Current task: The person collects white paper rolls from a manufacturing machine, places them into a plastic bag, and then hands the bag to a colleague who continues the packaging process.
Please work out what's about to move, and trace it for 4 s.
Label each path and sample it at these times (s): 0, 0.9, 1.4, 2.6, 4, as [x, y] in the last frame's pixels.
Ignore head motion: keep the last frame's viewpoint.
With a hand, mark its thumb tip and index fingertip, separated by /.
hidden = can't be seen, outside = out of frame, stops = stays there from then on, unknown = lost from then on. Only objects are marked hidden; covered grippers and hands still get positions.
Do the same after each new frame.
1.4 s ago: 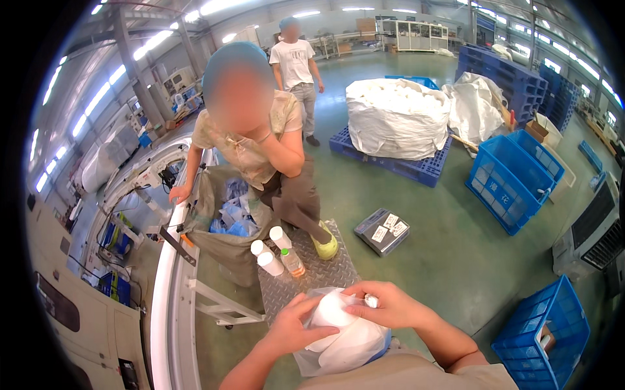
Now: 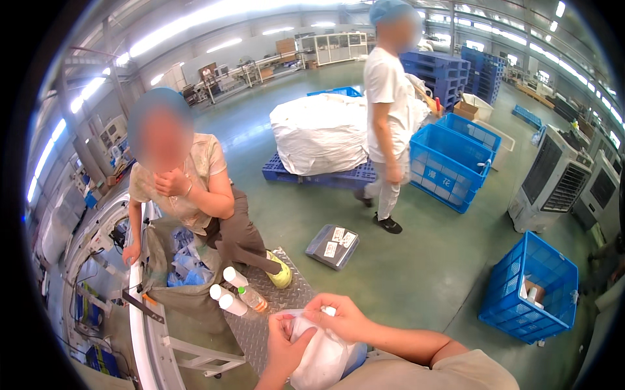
blue and white plastic bag of paper rolls: [322, 353] [319, 347] [309, 340] [313, 330] [323, 344]
small white paper scrap: [329, 311] hidden hidden [354, 308] [336, 328]
left hand: [316, 332]/[295, 318] [296, 317]/[284, 307] [283, 315]/[278, 302] [288, 317]/[262, 288] [296, 344]/[290, 333]
right hand: [310, 315]/[308, 314] [327, 337]/[321, 301] [297, 329]/[298, 303] [336, 310]/[340, 307] [319, 329]/[317, 327]

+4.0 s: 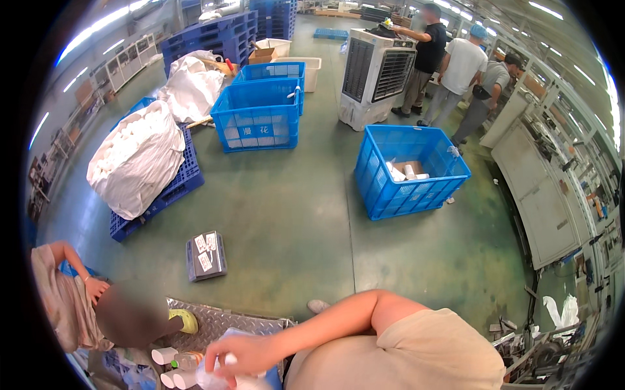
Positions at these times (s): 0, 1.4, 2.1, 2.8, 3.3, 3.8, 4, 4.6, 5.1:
blue and white plastic bag of paper rolls: [244, 372] outside [242, 367] [235, 365] [230, 352] stops
small white paper scrap: [230, 359] [289, 328] [336, 307] [342, 316] hidden hidden hidden hidden hidden
left hand: outside/[216, 385] outside outside outside outside [285, 378]/[289, 376] [276, 362]/[284, 358] [361, 336]/[378, 331] [378, 333]/[384, 335]
right hand: [219, 373]/[219, 370] [273, 334]/[274, 332] [317, 310]/[320, 308] [324, 317]/[327, 314] [341, 322]/[348, 320] [331, 330]/[340, 335] [338, 319]/[336, 319] [365, 344]/[355, 332] [380, 341]/[375, 323]

